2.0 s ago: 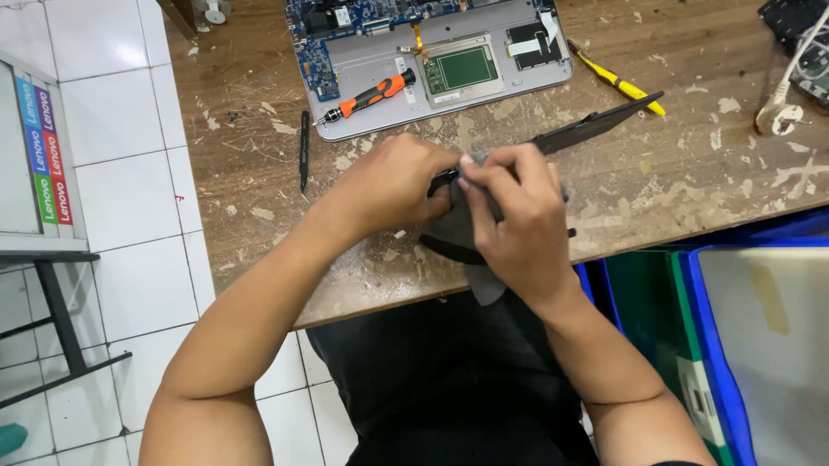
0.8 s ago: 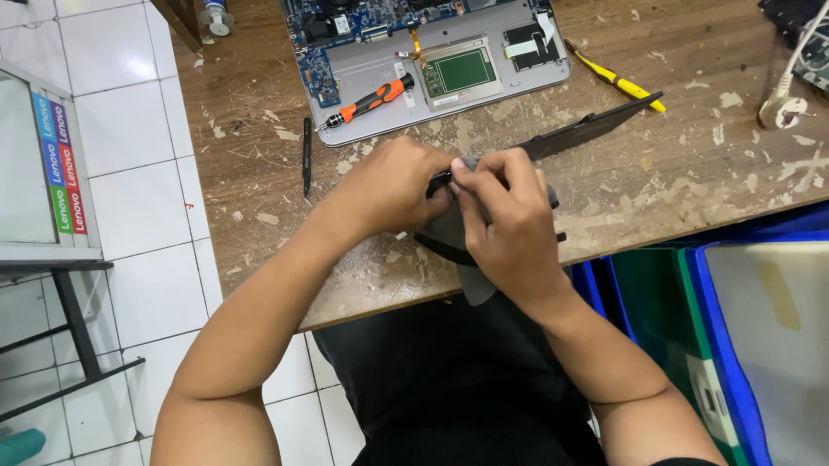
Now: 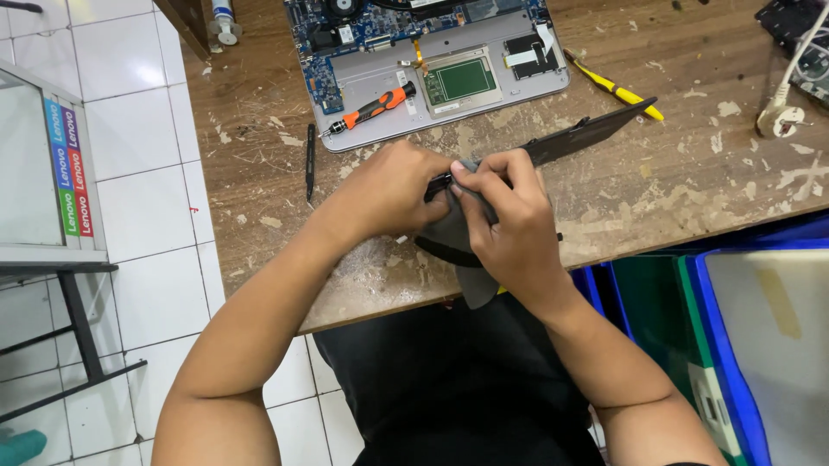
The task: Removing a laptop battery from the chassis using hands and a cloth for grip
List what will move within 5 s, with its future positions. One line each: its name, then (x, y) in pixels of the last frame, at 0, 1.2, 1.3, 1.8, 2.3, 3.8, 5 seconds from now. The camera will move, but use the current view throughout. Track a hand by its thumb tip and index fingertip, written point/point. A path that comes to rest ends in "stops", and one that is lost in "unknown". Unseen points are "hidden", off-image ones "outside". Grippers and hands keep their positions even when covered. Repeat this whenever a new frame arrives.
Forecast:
black laptop battery: (549, 146) (546, 141) (546, 142) (543, 143) (542, 140) (540, 131) (497, 120)
gray microfiber cloth: (457, 241) (473, 235) (468, 247) (445, 250) (452, 246) (511, 218) (535, 227)
left hand: (442, 201)/(445, 194) (458, 188)/(487, 159) (452, 194)/(486, 164) (454, 202)/(486, 178) (463, 207)/(467, 197) (459, 184)/(473, 169) (417, 144)/(414, 103)
right hand: (458, 183)/(456, 176) (490, 188)/(487, 178) (474, 196)/(469, 186) (451, 192)/(444, 183) (459, 184)/(459, 182) (532, 155)/(525, 144) (602, 174)/(605, 167)

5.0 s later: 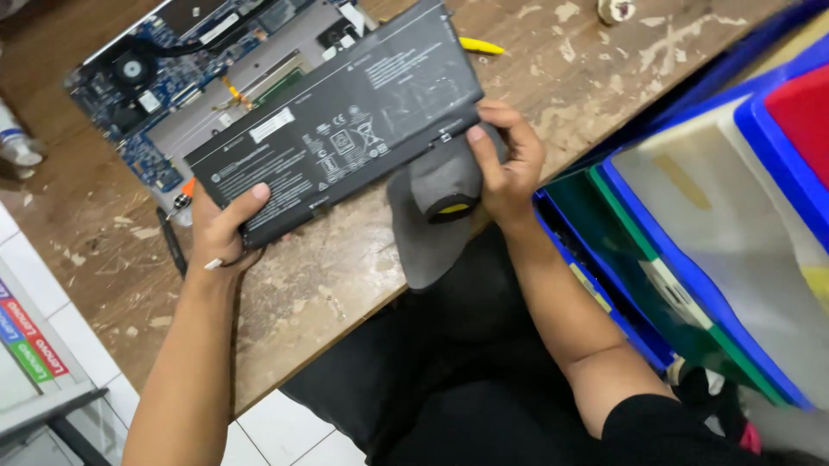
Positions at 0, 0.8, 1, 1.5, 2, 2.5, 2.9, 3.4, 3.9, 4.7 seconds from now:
black laptop battery: (339, 127) (337, 125) (335, 137) (338, 192) (336, 197) (299, 209) (308, 219) (311, 221) (311, 220) (316, 225)
gray microfiber cloth: (438, 207) (424, 209) (425, 213) (423, 221) (415, 225) (413, 163) (410, 126) (409, 135) (417, 138) (416, 152)
left hand: (271, 190)/(251, 150) (251, 170)/(225, 152) (251, 174)/(241, 179) (304, 259)/(300, 222) (307, 211)/(293, 188) (302, 201)/(291, 200) (318, 208)/(261, 219) (321, 216)/(302, 218) (322, 218)/(319, 206) (325, 221)/(291, 224)
right hand: (475, 127)/(476, 117) (462, 135)/(468, 118) (462, 134)/(467, 117) (431, 144)/(434, 128) (400, 158)/(408, 149) (357, 119)/(350, 109) (346, 96)/(335, 86) (343, 106)/(340, 102) (344, 105)/(343, 97) (339, 112)/(335, 103)

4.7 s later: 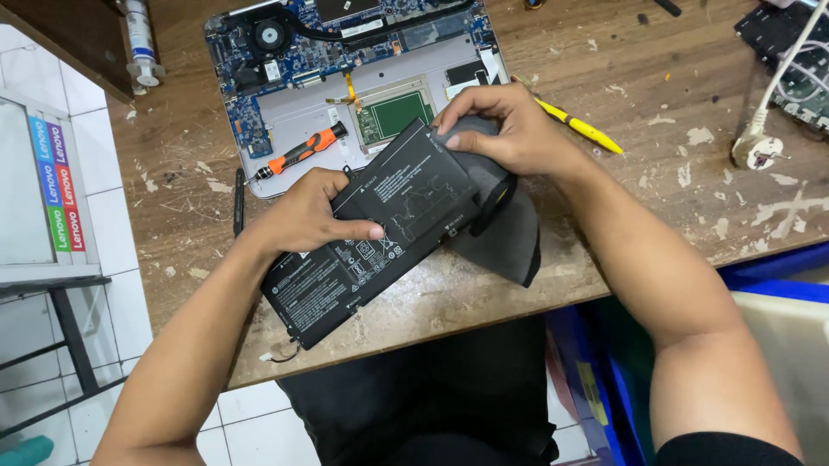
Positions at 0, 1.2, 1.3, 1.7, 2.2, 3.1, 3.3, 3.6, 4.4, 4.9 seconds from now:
black laptop battery: (373, 233) (365, 234) (365, 234) (367, 230) (369, 246) (370, 250) (370, 247) (370, 246) (370, 247) (373, 238)
gray microfiber cloth: (500, 210) (514, 226) (523, 231) (518, 222) (505, 196) (500, 208) (500, 202) (498, 202) (511, 204) (513, 211)
left hand: (383, 233)/(350, 222) (385, 246)/(356, 226) (385, 245)/(356, 225) (375, 234)/(371, 224) (378, 249)/(386, 232) (382, 254)/(385, 237) (382, 250)/(384, 235) (383, 250)/(390, 233) (384, 250)/(383, 235) (383, 242)/(387, 226)
right hand: (445, 142)/(445, 132) (471, 200)/(474, 191) (485, 211)/(487, 204) (480, 196)/(476, 185) (465, 140)/(464, 130) (445, 149)/(447, 148) (453, 128)/(448, 126) (450, 135)/(450, 131) (470, 136)/(466, 134) (464, 157)/(464, 145)

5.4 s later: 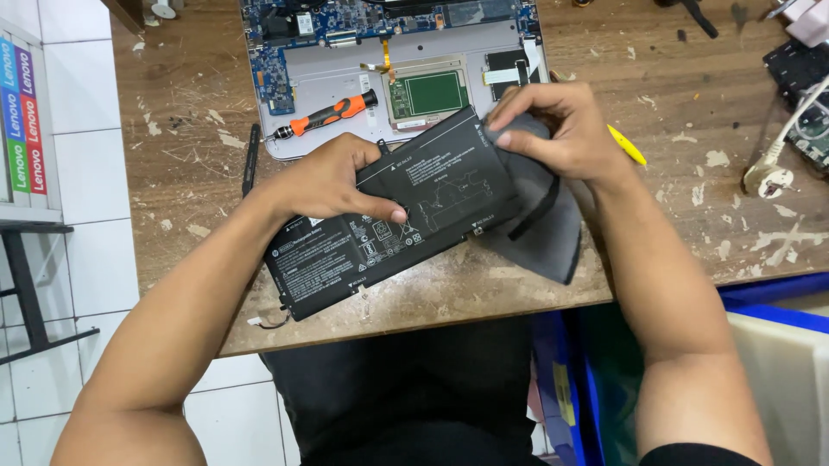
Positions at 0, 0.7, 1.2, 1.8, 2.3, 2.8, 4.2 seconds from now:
black laptop battery: (392, 214) (388, 215) (386, 217) (387, 191) (395, 199) (398, 196) (396, 185)
gray microfiber cloth: (539, 207) (548, 236) (551, 232) (528, 199) (520, 204) (518, 204) (520, 184)
left hand: (403, 220)/(399, 204) (399, 221)/(399, 204) (410, 231)/(380, 207) (399, 182)/(393, 174) (409, 190)/(403, 183) (416, 186)/(413, 179) (414, 171)/(398, 172)
right hand: (496, 140)/(498, 128) (518, 211)/(520, 203) (512, 201)/(515, 193) (521, 135)/(528, 128) (508, 131)/(512, 124) (506, 133)/(517, 125) (516, 105)/(526, 110)

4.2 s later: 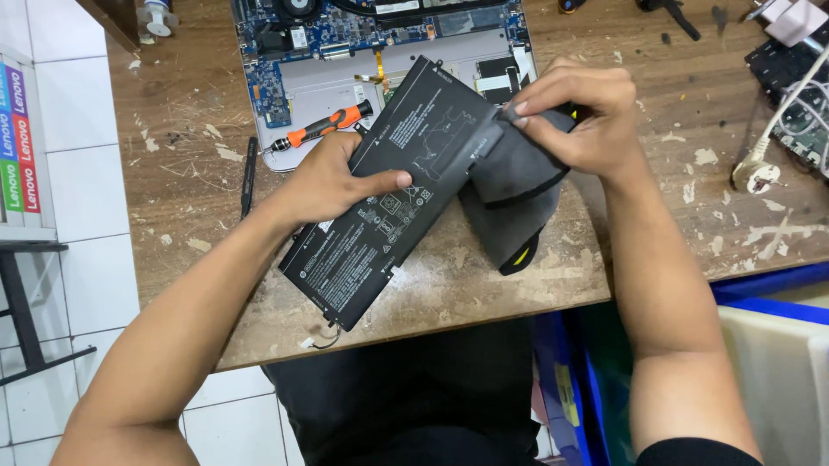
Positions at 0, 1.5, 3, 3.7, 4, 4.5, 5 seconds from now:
black laptop battery: (391, 193) (392, 203) (393, 215) (388, 204) stops
gray microfiber cloth: (514, 189) (521, 197) (523, 208) (533, 216) (532, 217) (528, 203) (530, 210)
left hand: (409, 179)/(393, 180) (412, 195)/(393, 189) (412, 214)/(360, 195) (406, 197)/(398, 189) (407, 196)/(398, 190) (413, 194)/(398, 192) (415, 197)/(390, 195)
right hand: (508, 112)/(518, 116) (498, 131)/(502, 124) (492, 140)/(494, 138) (515, 179)/(517, 171) (509, 164)/(515, 157) (511, 122)/(520, 116) (502, 152)/(508, 143)

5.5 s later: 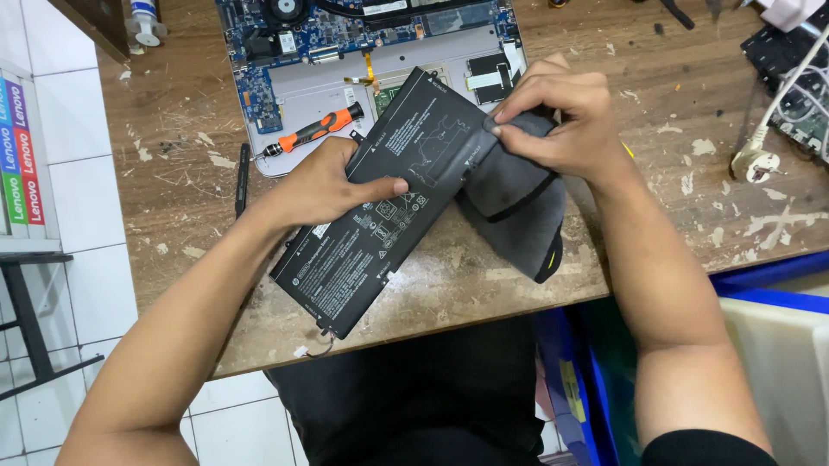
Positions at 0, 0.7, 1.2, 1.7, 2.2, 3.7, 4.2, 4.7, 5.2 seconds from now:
black laptop battery: (383, 202) (384, 190) (383, 183) (386, 181) (384, 183) (379, 186) (378, 185) (381, 182) (383, 178)
gray microfiber cloth: (516, 203) (515, 180) (500, 191) (497, 195) (497, 194) (497, 194) (496, 195) (501, 185) (496, 200)
left hand: (405, 185)/(396, 183) (399, 179)/(393, 172) (397, 168)/(384, 169) (401, 166)/(377, 177) (403, 170)/(383, 175) (398, 167)/(388, 168) (395, 166)/(389, 167) (395, 166)/(389, 167) (398, 174)/(395, 158)
right hand: (487, 122)/(502, 121) (509, 96)/(523, 96) (478, 109)/(492, 109) (476, 113)/(488, 119) (485, 105)/(497, 115) (482, 117)/(486, 121) (479, 114)/(484, 115) (493, 96)/(495, 100) (465, 132)/(464, 135)

